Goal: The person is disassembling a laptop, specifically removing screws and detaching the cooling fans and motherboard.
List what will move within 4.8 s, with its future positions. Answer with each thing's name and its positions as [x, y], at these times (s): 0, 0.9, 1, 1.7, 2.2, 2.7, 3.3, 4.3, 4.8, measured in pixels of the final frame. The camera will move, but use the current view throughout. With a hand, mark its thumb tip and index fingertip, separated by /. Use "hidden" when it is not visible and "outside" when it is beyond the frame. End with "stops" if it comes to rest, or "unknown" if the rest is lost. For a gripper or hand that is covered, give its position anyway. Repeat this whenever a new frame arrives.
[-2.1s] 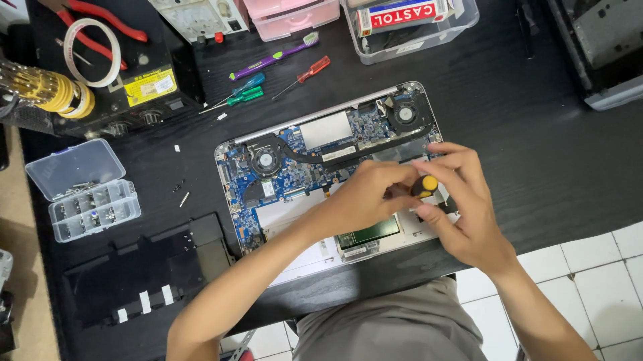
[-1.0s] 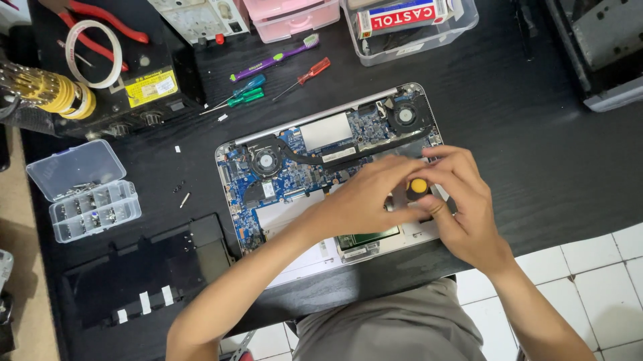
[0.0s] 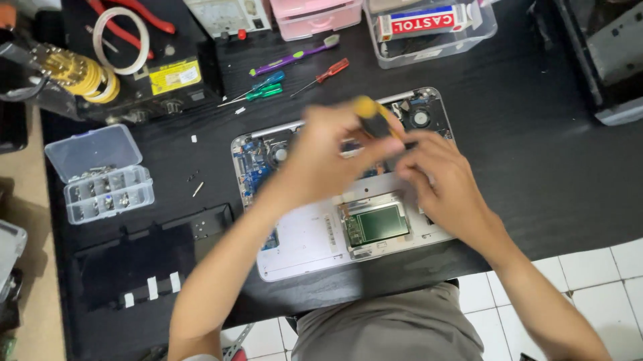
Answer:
yellow and black screwdriver: [380, 120] [33, 100] [30, 97] [37, 90] [41, 86] [212, 55] [396, 71] [433, 100] [448, 107]
left hand: [398, 144]/[403, 136] [97, 122]/[75, 118] [84, 120]/[58, 114] [90, 87]/[18, 77] [84, 80]/outside [209, 59]/[221, 28] [415, 85]/[411, 80] [436, 113]/[436, 99] [455, 126]/[441, 111]
right hand: [406, 166]/[402, 177] [203, 152]/[187, 154] [226, 140]/[199, 144] [236, 134]/[201, 131] [234, 135]/[191, 119] [429, 88]/[432, 93] [447, 94]/[436, 86] [442, 98]/[435, 87] [499, 81]/[470, 66]

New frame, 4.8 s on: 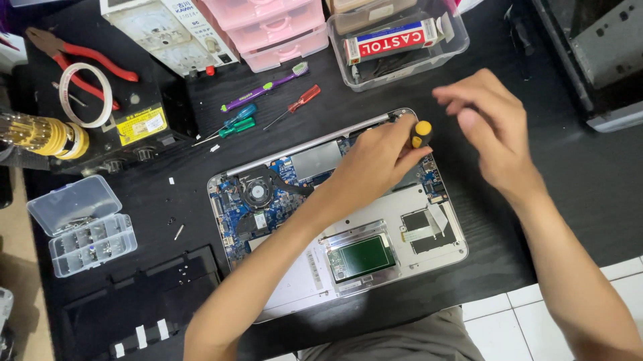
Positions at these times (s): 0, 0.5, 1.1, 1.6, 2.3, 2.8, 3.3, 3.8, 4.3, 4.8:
yellow and black screwdriver: [420, 134] [423, 132] [436, 128] [433, 129] [437, 124] [434, 125] [431, 122] [432, 123] [427, 123] [431, 120]
left hand: [429, 154]/[413, 139] [429, 150]/[413, 157] [427, 142]/[420, 146] [433, 146]/[422, 143] [441, 148]/[429, 143] [444, 147]/[426, 138] [435, 148]/[443, 113] [440, 143]/[426, 135] [443, 156]/[420, 133] [426, 145]/[447, 106]
right hand: [464, 112]/[436, 94] [431, 137]/[406, 116] [443, 129]/[418, 102] [420, 153]/[416, 107] [440, 128]/[417, 101] [419, 139]/[418, 105] [437, 121]/[423, 89] [432, 142]/[417, 99] [424, 125]/[418, 109] [434, 126]/[421, 88]

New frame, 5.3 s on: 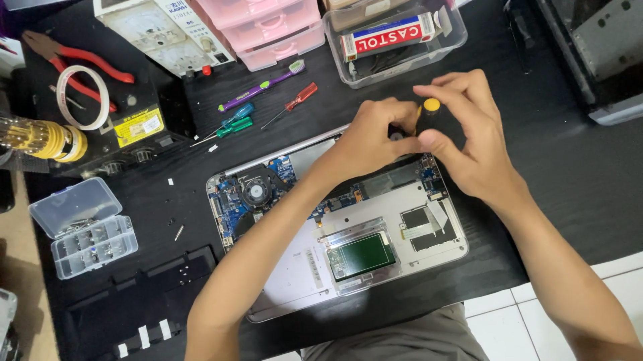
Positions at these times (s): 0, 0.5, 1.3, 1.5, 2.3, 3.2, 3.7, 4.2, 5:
yellow and black screwdriver: [426, 115] [453, 112] [474, 110] [473, 110] [470, 117] [382, 139] [366, 106] [376, 111] [381, 125]
left hand: [432, 142]/[408, 140] [421, 135]/[420, 119] [329, 156]/[326, 159] [203, 188]/[201, 187] [196, 167]/[190, 145] [388, 188]/[377, 120] [371, 123]/[369, 114] [377, 121]/[369, 118] [392, 135]/[387, 122]
right hand: [427, 135]/[416, 89] [442, 116]/[443, 91] [472, 122]/[475, 92] [472, 122]/[472, 92] [464, 127]/[470, 98] [377, 152]/[369, 111] [422, 120]/[415, 108] [407, 150]/[403, 128] [405, 148]/[399, 124]

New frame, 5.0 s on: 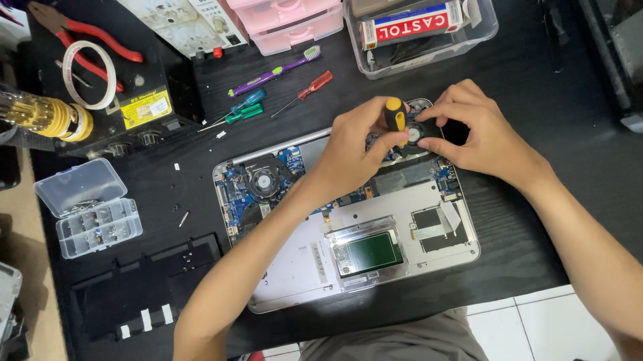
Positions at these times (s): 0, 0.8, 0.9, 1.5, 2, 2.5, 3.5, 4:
yellow and black screwdriver: [397, 120] [417, 134] [416, 131] [413, 135] [423, 127] stops
left hand: [407, 132]/[404, 118] [426, 154]/[410, 139] [425, 152]/[412, 136] [423, 151]/[402, 157] [428, 145]/[410, 146] [429, 152]/[411, 137] [431, 155]/[403, 148] [432, 154]/[421, 135]
right hand: [419, 146]/[415, 120] [452, 105]/[433, 95] [430, 144]/[420, 99] [409, 151]/[390, 125] [406, 143]/[397, 102] [407, 132]/[402, 112] [424, 138]/[414, 102] [417, 132]/[407, 116]

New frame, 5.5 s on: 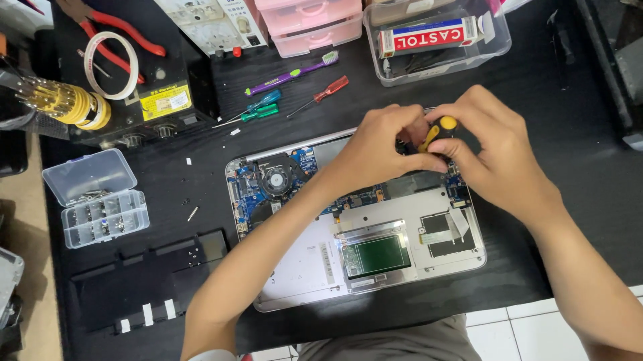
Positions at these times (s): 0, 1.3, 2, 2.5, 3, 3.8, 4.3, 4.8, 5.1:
yellow and black screwdriver: [437, 134] [496, 106] [496, 106] [494, 107] [493, 108] [490, 109] [474, 123] [407, 104] [348, 88]
left hand: [448, 169]/[417, 147] [406, 149]/[413, 160] [412, 145]/[414, 156] [411, 147]/[413, 156] [362, 147]/[365, 147] [216, 149]/[213, 135] [257, 144]/[264, 138] [418, 130]/[419, 127] [366, 96]/[368, 87]
right hand: [432, 140]/[427, 116] [499, 107]/[496, 80] [496, 109]/[491, 81] [493, 108]/[491, 81] [494, 113]/[492, 82] [488, 113]/[489, 82] [470, 131]/[471, 99] [456, 122]/[444, 99] [419, 134]/[406, 115]

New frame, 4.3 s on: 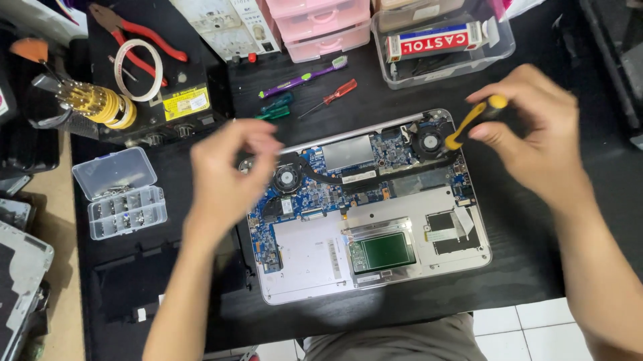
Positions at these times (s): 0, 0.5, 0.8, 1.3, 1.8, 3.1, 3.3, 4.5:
yellow and black screwdriver: [474, 122] [411, 105] [354, 90] [370, 101] [404, 107] [401, 102] [403, 101] [384, 91]
left hand: [268, 142]/[274, 136] [421, 130]/[422, 127] [372, 98]/[373, 90] [392, 117]/[390, 108] [420, 114]/[420, 109] [416, 115]/[417, 109] [418, 115]/[417, 111] [407, 104]/[402, 103]
right hand: [470, 130]/[471, 100] [456, 121]/[446, 100] [423, 135]/[411, 117] [407, 122]/[411, 121] [415, 122]/[420, 108] [415, 122]/[417, 104] [416, 122]/[418, 104] [426, 152]/[420, 130]

